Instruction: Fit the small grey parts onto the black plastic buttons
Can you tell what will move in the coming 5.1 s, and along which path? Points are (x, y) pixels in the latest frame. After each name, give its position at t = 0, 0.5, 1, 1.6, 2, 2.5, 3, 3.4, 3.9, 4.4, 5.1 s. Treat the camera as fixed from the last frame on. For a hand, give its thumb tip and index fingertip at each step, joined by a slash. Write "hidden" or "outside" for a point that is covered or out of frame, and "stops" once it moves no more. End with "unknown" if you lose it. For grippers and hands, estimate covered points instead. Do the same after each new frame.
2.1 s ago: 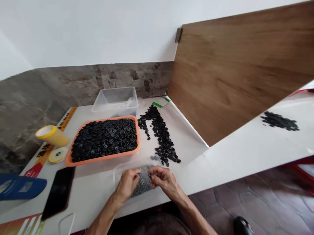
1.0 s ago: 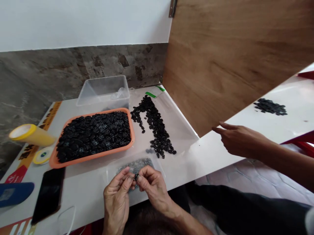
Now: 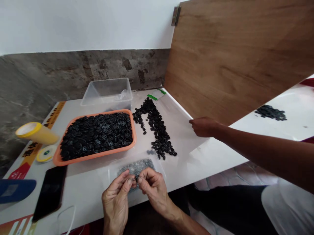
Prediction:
small black plastic button: (137, 178) (137, 179) (139, 178) (139, 179) (145, 178) (167, 172) (171, 169) (172, 161) (149, 173) (142, 181) (140, 181)
round black plastic button: hidden hidden hidden hidden hidden hidden hidden (163, 146) (142, 178) (133, 184) (131, 186)
left hand: (131, 178)/(127, 171) (131, 178)/(127, 173) (136, 180)/(133, 175) (137, 182)/(135, 174) (139, 177)/(140, 170) (163, 139)/(160, 137) (163, 137)/(161, 135) (164, 139)/(164, 141) (141, 180)/(142, 172) (134, 189)/(132, 178) (132, 189)/(130, 179)
right hand: (139, 177)/(141, 184) (138, 178)/(140, 184) (141, 177)/(143, 184) (140, 179)/(143, 187) (145, 176)/(148, 183) (168, 170)/(169, 176) (171, 167)/(172, 172) (173, 159)/(173, 163) (150, 171)/(152, 178) (141, 179)/(145, 186) (139, 179)/(142, 186)

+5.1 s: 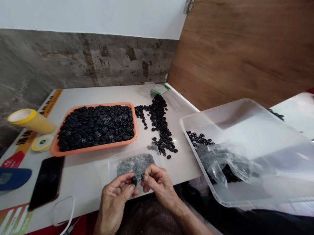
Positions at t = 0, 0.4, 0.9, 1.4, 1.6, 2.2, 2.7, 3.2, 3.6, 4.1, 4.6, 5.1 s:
small black plastic button: (143, 176) (140, 181) (139, 183) hidden hidden hidden hidden hidden hidden hidden hidden hidden
round black plastic button: (133, 181) (133, 184) (135, 185) (136, 184) (137, 184) (135, 184) (137, 193) (138, 189) (132, 179) hidden hidden hidden
small black plastic button: hidden hidden hidden hidden hidden hidden hidden hidden hidden hidden (171, 142) (166, 146)
left hand: (135, 184)/(133, 174) (132, 188)/(130, 177) (137, 188)/(133, 178) (138, 187)/(135, 178) (140, 188)/(137, 178) (134, 183)/(138, 182) (137, 190)/(146, 190) (138, 187)/(146, 186) (131, 176)/(136, 174) (101, 122)/(99, 118) (132, 165)/(135, 162) (134, 166)/(140, 171)
right hand: (142, 175)/(145, 181) (140, 179)/(143, 186) (139, 180)/(142, 186) (139, 181)/(142, 188) (139, 182)/(141, 188) (142, 178)/(140, 179) (142, 194)/(134, 181) (142, 189)/(136, 181) (144, 177)/(135, 179) (175, 152)/(172, 154) (171, 141)/(169, 141) (167, 145)/(166, 145)

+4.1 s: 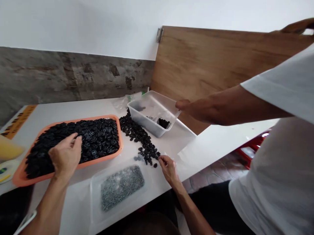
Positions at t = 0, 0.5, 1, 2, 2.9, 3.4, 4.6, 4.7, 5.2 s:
small black plastic button: hidden (156, 149) (151, 154) (128, 185) (123, 193) (122, 192) (159, 174) (160, 174) (156, 169)
left hand: (82, 137)/(80, 133) (118, 178)/(120, 175) (119, 180)/(126, 184) (121, 190)/(121, 188) (120, 195)/(124, 194) (120, 191)/(124, 194) (155, 149)/(153, 148) (156, 150)/(154, 147) (144, 158)/(146, 153)
right hand: (159, 158)/(157, 160) (156, 148)/(154, 149) (151, 152)/(150, 153) (127, 188)/(125, 183) (125, 193)/(118, 190) (124, 193)/(117, 192) (160, 174)/(158, 170) (161, 174)/(159, 170) (156, 168)/(154, 165)

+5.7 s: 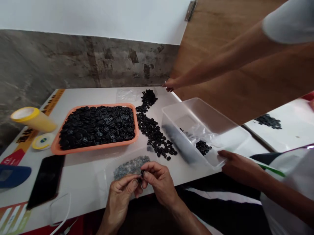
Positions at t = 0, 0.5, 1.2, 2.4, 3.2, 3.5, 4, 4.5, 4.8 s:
small black plastic button: (143, 173) (139, 179) (138, 182) hidden hidden hidden hidden hidden hidden
round black plastic button: (139, 180) (133, 183) (132, 185) (134, 184) (133, 181) (133, 186) (134, 189) stops
left hand: (138, 180)/(140, 175) (133, 187)/(132, 176) (133, 192)/(131, 179) (134, 186)/(138, 184) (133, 181)/(137, 184) (133, 184)/(137, 187) (133, 187)/(141, 188) (135, 186)/(142, 184) (136, 188)/(144, 197)
right hand: (143, 173)/(141, 170) (140, 179)/(138, 176) (137, 183)/(136, 180) (136, 185)/(136, 184) (139, 179)/(135, 172) (136, 187)/(136, 180) (137, 190)/(135, 182) stops

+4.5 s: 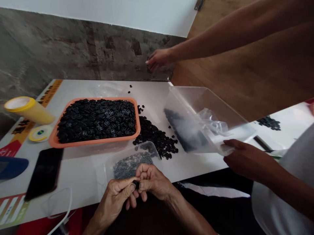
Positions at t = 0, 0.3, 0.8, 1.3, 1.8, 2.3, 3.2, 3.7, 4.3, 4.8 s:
left hand: (136, 183)/(144, 180) (138, 184)/(145, 193) (139, 180)/(144, 176) (133, 183)/(140, 176) (128, 182)/(135, 172) (129, 181)/(135, 172) (134, 183)/(139, 183) (139, 180)/(143, 178) (136, 179)/(140, 177) (139, 189)/(146, 181)
right hand: (140, 185)/(137, 179) (141, 187)/(138, 180) (141, 179)/(141, 173) (137, 182)/(138, 180) (137, 181)/(137, 178) (136, 179)/(138, 177) (136, 184)/(137, 185) (140, 180)/(140, 180) (145, 173)/(139, 165) (142, 190)/(133, 180)

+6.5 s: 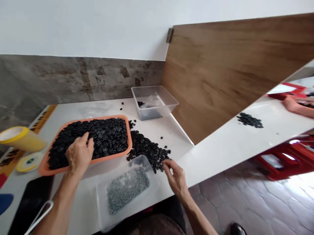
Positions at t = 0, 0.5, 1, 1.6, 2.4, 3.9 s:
small black plastic button: (161, 138) (162, 137) (162, 143) (148, 177) (134, 179) (133, 188)
tiny grey metal part: hidden hidden hidden hidden (131, 183) (131, 190)
left hand: (94, 137)/(90, 131) (123, 185)/(128, 180) (126, 183)/(132, 183) (128, 180)/(134, 184) (131, 184)/(131, 183) (132, 192)/(134, 194)
right hand: (163, 163)/(161, 163) (159, 137)/(160, 137) (162, 142)/(160, 142) (146, 176)/(147, 176) (135, 180)/(132, 178) (137, 188)/(134, 186)

